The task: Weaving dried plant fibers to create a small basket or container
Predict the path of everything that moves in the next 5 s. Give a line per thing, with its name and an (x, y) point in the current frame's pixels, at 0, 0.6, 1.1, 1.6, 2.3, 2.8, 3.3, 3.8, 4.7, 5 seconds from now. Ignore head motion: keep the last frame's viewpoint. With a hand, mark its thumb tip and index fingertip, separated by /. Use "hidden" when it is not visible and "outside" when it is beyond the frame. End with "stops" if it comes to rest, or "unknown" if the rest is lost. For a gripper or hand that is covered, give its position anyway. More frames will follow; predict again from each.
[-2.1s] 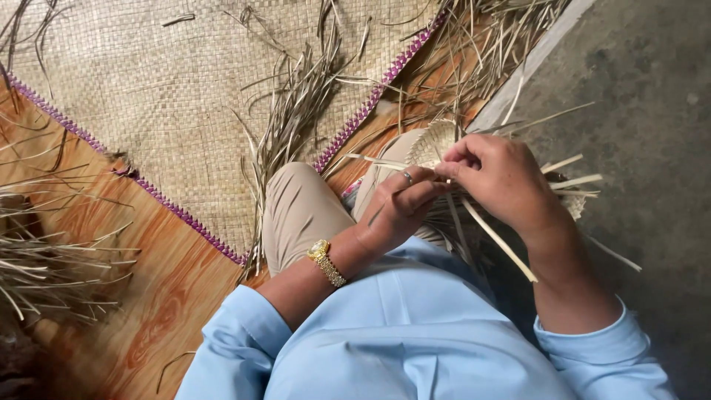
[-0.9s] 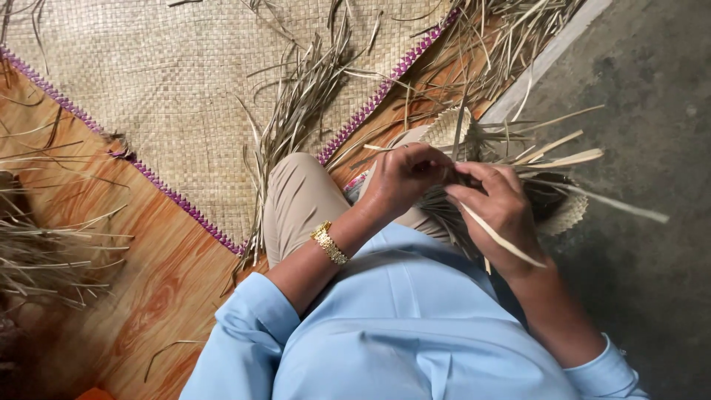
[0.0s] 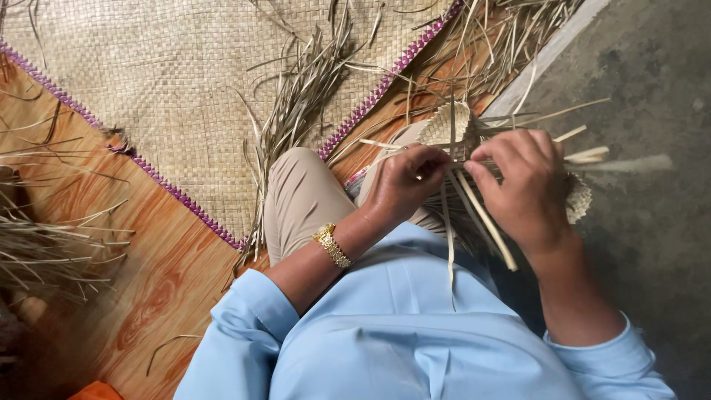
right hand: (467, 169)/(477, 164) (460, 177)/(452, 171) (459, 170)/(454, 161) (459, 174)/(455, 168) (457, 161)/(459, 144) (454, 164)/(456, 152) (447, 163)/(455, 154) (451, 169)/(457, 156) (469, 159)/(472, 151) (463, 154)/(469, 145)

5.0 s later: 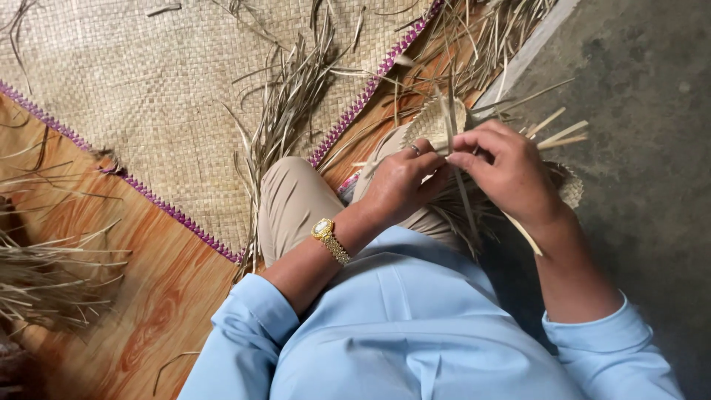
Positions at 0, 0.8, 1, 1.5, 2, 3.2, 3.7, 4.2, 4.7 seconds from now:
left hand: (447, 173)/(443, 171) (438, 180)/(437, 175) (440, 185)/(438, 181) (438, 177)/(439, 175) (430, 162)/(435, 162) (438, 168)/(441, 161) (447, 185)/(452, 172) (436, 176)/(440, 169) (434, 177)/(440, 173)
right hand: (449, 155)/(454, 146) (448, 164)/(454, 152) (440, 169)/(446, 160) (452, 167)/(452, 164) (449, 165)/(448, 160) (468, 172)/(470, 173) (458, 157)/(461, 148) (527, 112)/(513, 121) (444, 156)/(439, 144)

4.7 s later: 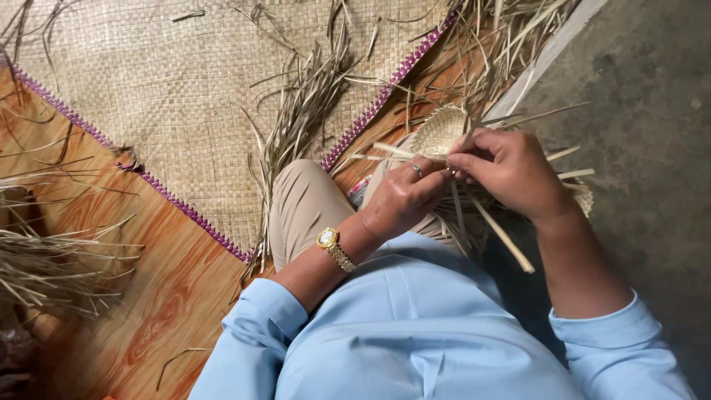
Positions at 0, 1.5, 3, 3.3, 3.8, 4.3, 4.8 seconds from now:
partly woven small basket with loose fiber strands: (447, 149) (442, 145) (429, 138) (426, 127) (448, 156) (441, 152) (439, 150)
left hand: (446, 180)/(452, 176) (438, 174)/(440, 165) (437, 168)/(433, 160) (450, 153)/(439, 141) (449, 176)/(449, 167) (449, 170)/(443, 159) (439, 171)/(438, 162)
right hand: (456, 159)/(452, 147) (452, 155)/(458, 144) (445, 153)/(448, 151) (445, 157)/(445, 155) (454, 157)/(456, 155) (438, 163)/(443, 147) (430, 148)/(461, 116)

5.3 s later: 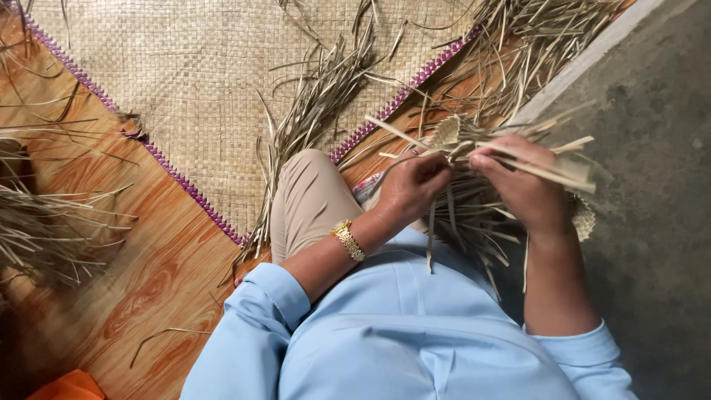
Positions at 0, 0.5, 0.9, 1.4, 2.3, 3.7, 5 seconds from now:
partly woven small basket with loose fiber strands: (453, 149) (440, 153) (430, 154) (437, 155) (450, 161) (450, 160) (421, 134)
left hand: (455, 173)/(449, 174) (444, 172)/(443, 177) (443, 162)/(433, 173) (445, 170)/(436, 179) (456, 165)/(453, 170) (451, 178)/(451, 171) (436, 172)/(436, 169)
right hand: (468, 158)/(474, 156) (433, 206)/(434, 203) (419, 213)/(423, 212) (404, 230)/(405, 231) (478, 173)/(479, 173) (465, 198)/(469, 198) (421, 175)/(428, 157)

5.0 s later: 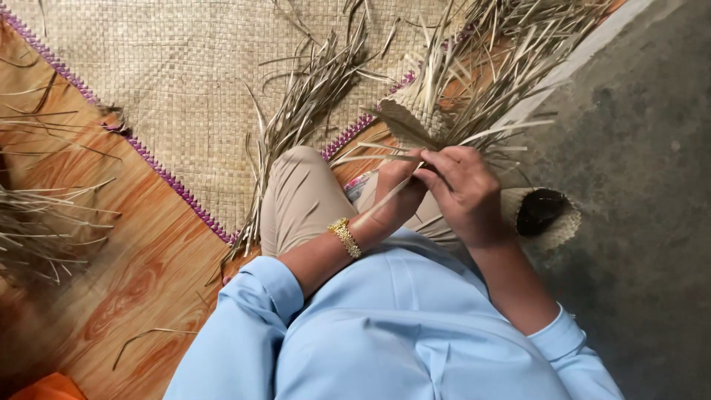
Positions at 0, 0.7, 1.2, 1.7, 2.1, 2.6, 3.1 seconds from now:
partly woven small basket with loose fiber strands: (417, 131) (407, 138) (400, 134) (396, 145) (405, 145) (405, 141) (405, 138)
left hand: (430, 170)/(431, 166) (432, 164)/(427, 171) (414, 160)/(413, 153) (397, 170)/(399, 163) (413, 185)/(420, 180) (422, 192)/(422, 192) (408, 208)/(404, 210)
right hand: (417, 172)/(424, 153) (450, 180)/(456, 164) (461, 168)/(455, 159) (427, 188)/(426, 187) (431, 186)/(429, 185) (428, 195)/(424, 196) (418, 212)/(416, 203)

